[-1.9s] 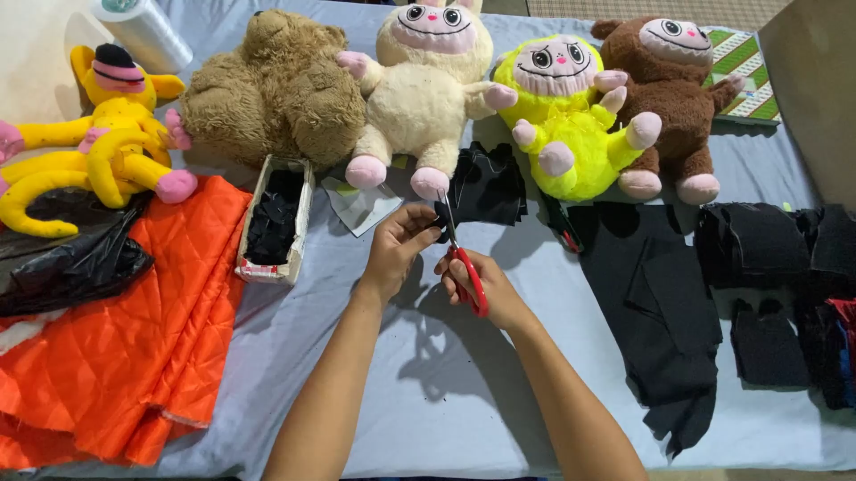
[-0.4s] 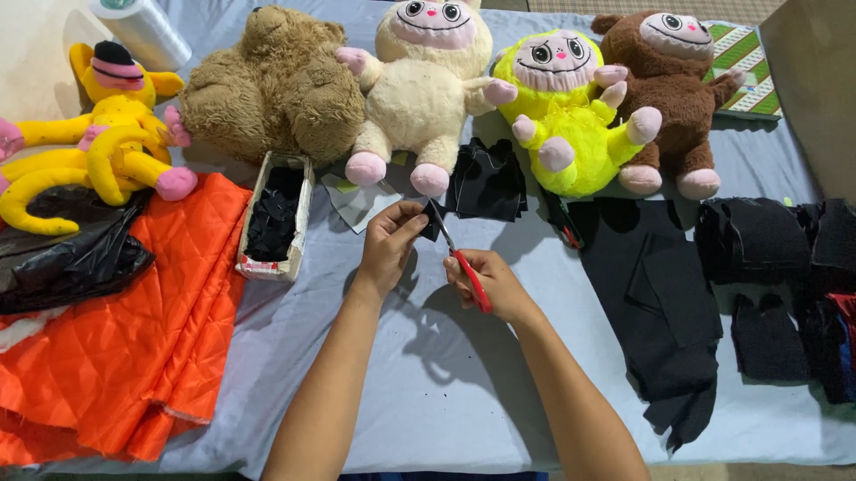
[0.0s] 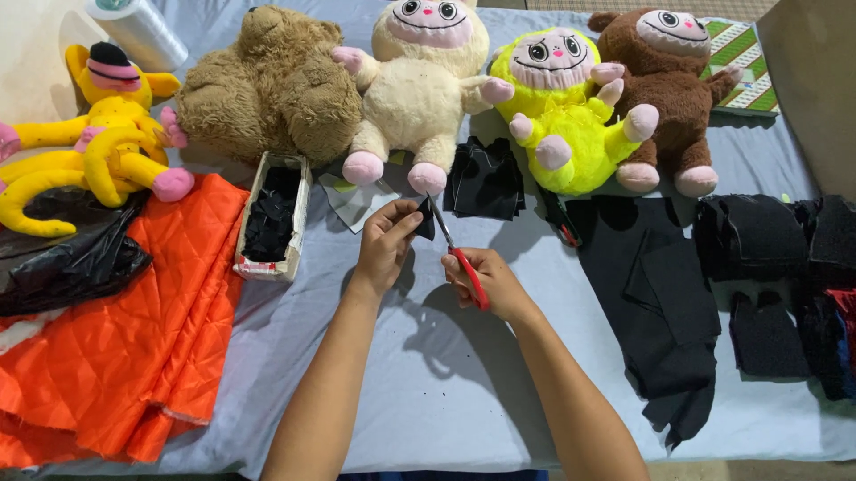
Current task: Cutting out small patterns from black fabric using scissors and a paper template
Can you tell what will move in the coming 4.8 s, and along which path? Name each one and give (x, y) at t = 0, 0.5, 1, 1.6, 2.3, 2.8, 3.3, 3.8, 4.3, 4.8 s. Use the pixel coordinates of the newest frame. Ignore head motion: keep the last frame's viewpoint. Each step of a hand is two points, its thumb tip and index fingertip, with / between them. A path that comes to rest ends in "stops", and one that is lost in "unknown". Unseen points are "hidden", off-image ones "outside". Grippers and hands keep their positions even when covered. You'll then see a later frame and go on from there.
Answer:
red-handled scissors: (459, 258) (488, 232) (492, 234) (492, 232) (495, 231) (492, 231) (482, 236) (491, 274) (476, 269) (477, 266)
small black fabric piece: (425, 220) (435, 229) (442, 227) (454, 257) (466, 261) (462, 252) (447, 237) (422, 223) (441, 228) (450, 235)
left hand: (420, 215)/(419, 211) (417, 219)/(417, 212) (432, 220)/(433, 217) (431, 209)/(424, 197) (463, 249)/(464, 232) (457, 243)/(453, 235) (450, 214)/(445, 201) (425, 212)/(424, 196) (432, 207)/(436, 188) (440, 213)/(450, 193)
right hand: (439, 259)/(449, 284) (476, 226)/(460, 237) (455, 245)/(467, 225) (459, 250)/(468, 236) (467, 248)/(472, 236) (476, 229)/(470, 237) (470, 234)/(461, 243) (477, 280)/(482, 310) (458, 276)/(468, 299) (460, 272)/(470, 293)

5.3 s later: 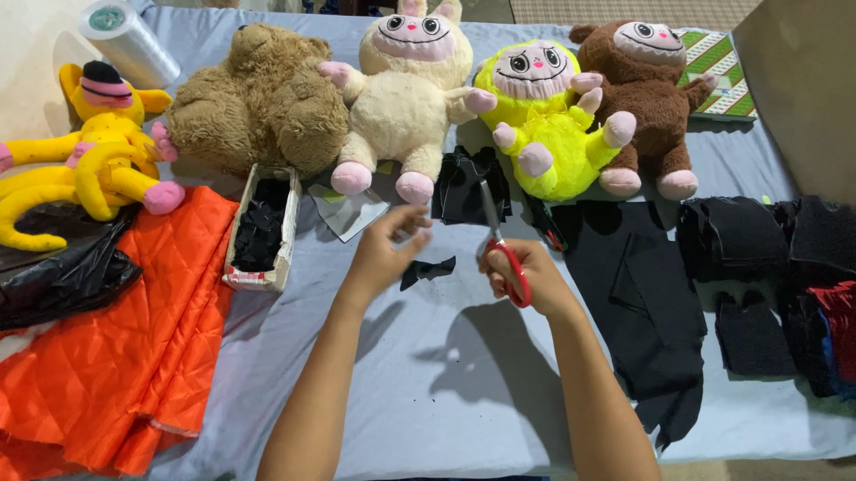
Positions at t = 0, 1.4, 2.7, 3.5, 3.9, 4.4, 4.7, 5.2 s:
red-handled scissors: (502, 249) (464, 271) (461, 279) (461, 273) (462, 272) stops
small black fabric piece: (440, 267) (435, 220) (422, 216) (435, 229) (437, 228) (441, 236) stops
left hand: (433, 235)/(431, 212) (435, 222)/(447, 210) (418, 218)/(424, 205) (421, 221)/(437, 216) (432, 226)/(444, 214) (438, 230)/(451, 219) (442, 237)/(454, 229) (436, 231)/(443, 218)
right hand: (485, 255)/(486, 273) (473, 254)/(438, 301) (472, 260)/(440, 315) (464, 260)/(443, 305) (457, 260)/(457, 310) (460, 262)/(465, 309) (458, 263)/(463, 313) (465, 261)/(459, 312)

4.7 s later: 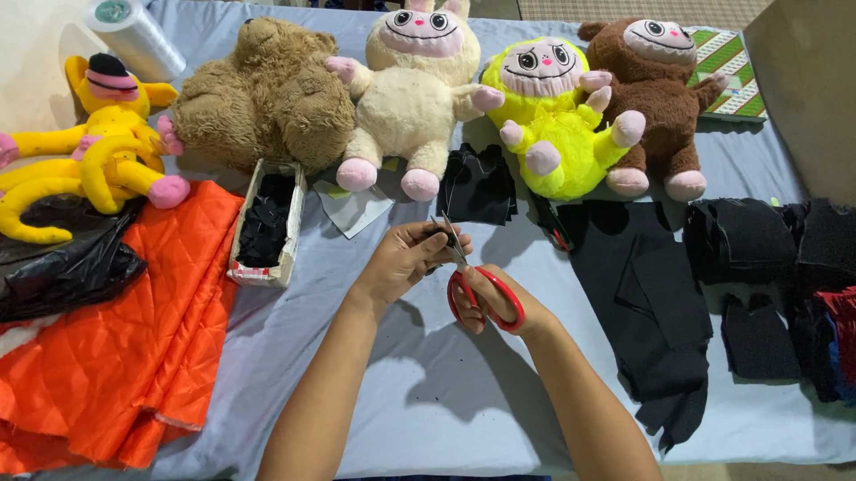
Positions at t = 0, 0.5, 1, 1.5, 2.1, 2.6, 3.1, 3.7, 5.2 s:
red-handled scissors: (468, 274) (472, 275) (488, 273) (490, 260) (495, 254) (487, 262) (473, 277) (460, 282) (467, 286)
small black fabric triangle: (432, 270) (432, 270) (432, 270) (432, 270) (418, 267) (414, 276) (405, 213) (431, 244) (435, 250)
left hand: (447, 236)/(459, 227) (440, 229)/(448, 216) (307, 189)/(313, 177) (404, 231)/(399, 205) (421, 286)/(421, 265) (415, 269)/(419, 265) (403, 217)/(407, 214) (427, 242)/(435, 216) (435, 254)/(443, 246)
right hand: (463, 262)/(467, 312) (470, 260)/(463, 311) (482, 262)/(486, 310) (479, 256)/(478, 293) (486, 246)/(479, 284) (482, 255)/(470, 292) (461, 271)/(455, 307) (444, 280)/(442, 315) (470, 269)/(455, 323)

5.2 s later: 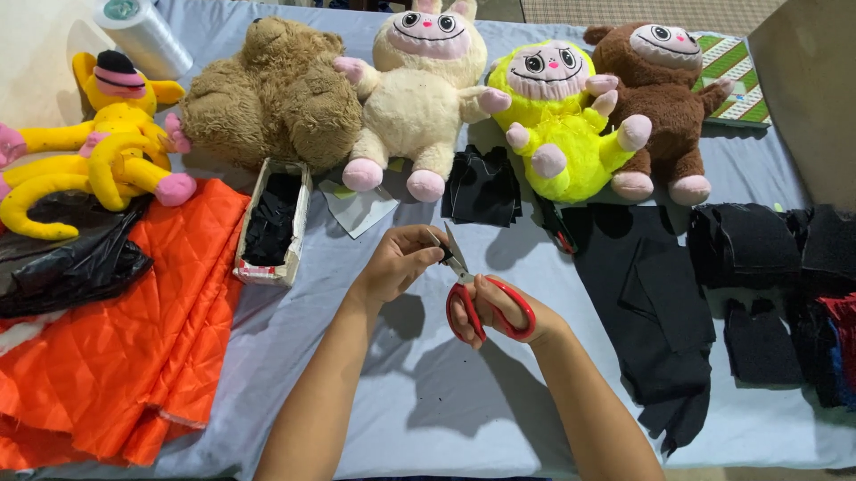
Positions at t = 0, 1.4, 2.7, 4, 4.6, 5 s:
red-handled scissors: (472, 286) (467, 282) (465, 283) (487, 267) (484, 265) (498, 258)
left hand: (440, 254)/(448, 246) (442, 239)/(437, 220) (445, 256)/(445, 247) (320, 191)/(321, 188) (314, 205)/(300, 199) (336, 199)/(326, 182)
right hand: (476, 270)/(460, 323) (451, 277)/(459, 318) (454, 274)/(464, 319) (480, 254)/(483, 301) (473, 250)/(477, 293) (476, 253)/(485, 282)

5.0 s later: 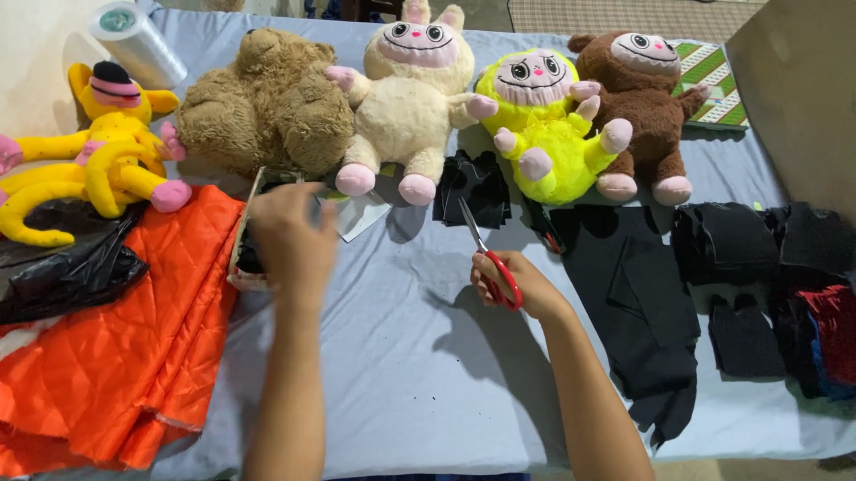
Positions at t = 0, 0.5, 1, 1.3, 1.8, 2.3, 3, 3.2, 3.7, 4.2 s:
black fabric strip: (653, 290) (653, 290) (653, 290) (643, 253) (583, 274) (489, 305) (384, 263) (365, 254) (366, 238) (402, 265)
large black fabric piece: (631, 319) (631, 319) (631, 319) (631, 319) (652, 312) (616, 275) (623, 283) (620, 283) (609, 276) (639, 304)
left hand: (330, 203)/(320, 187) (426, 240)/(432, 236) (418, 229)/(427, 228) (418, 228)/(427, 226) (417, 228)/(426, 224) (479, 305)/(472, 275) (358, 212)/(374, 209) (339, 190)/(354, 198) (331, 203)/(354, 194) (390, 236)/(406, 222)
right hand: (467, 253)/(476, 282) (487, 272)/(493, 261) (545, 220)/(546, 224) (627, 264)/(643, 263) (564, 241)/(569, 236) (481, 282)/(476, 282) (499, 248)/(503, 247) (478, 313)/(486, 296) (614, 223)/(622, 220) (541, 231)/(512, 220)

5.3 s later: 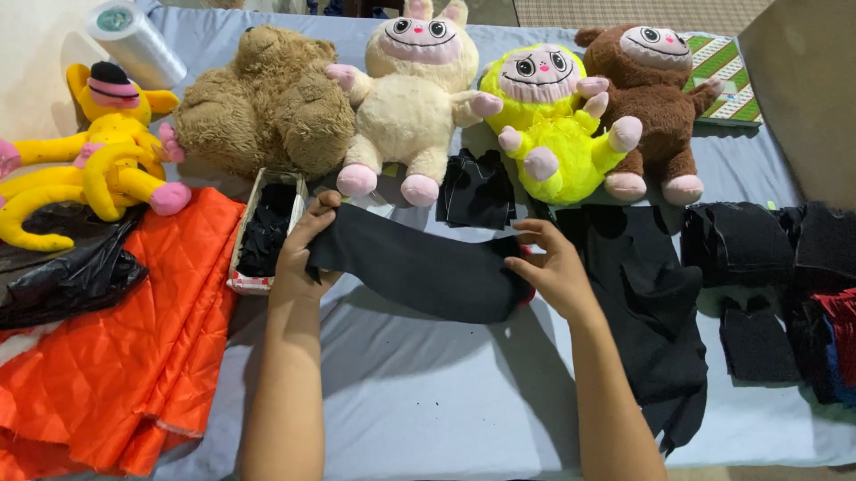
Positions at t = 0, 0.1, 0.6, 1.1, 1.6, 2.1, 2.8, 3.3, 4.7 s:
red-handled scissors: (526, 274) (526, 274) (514, 270) (559, 269) stops
black fabric strip: (417, 266) (408, 266) (393, 270) (392, 272) (401, 254) (421, 268) (422, 266) (409, 275) (409, 275)
left hand: (333, 209)/(336, 199) (332, 211)/(337, 199) (325, 227)/(334, 207) (341, 241)/(349, 220) (318, 221)/(316, 202) (370, 249)/(374, 226) (366, 261)/(344, 223) (360, 214)/(335, 197) (340, 208)/(326, 192)
right hand: (509, 261)/(518, 225) (510, 255)/(512, 240) (537, 290)/(542, 272) (459, 272)/(464, 269) (503, 246)/(507, 236) (492, 271)/(483, 240) (483, 276)/(472, 238) (500, 246)/(497, 230) (489, 252)/(487, 237)

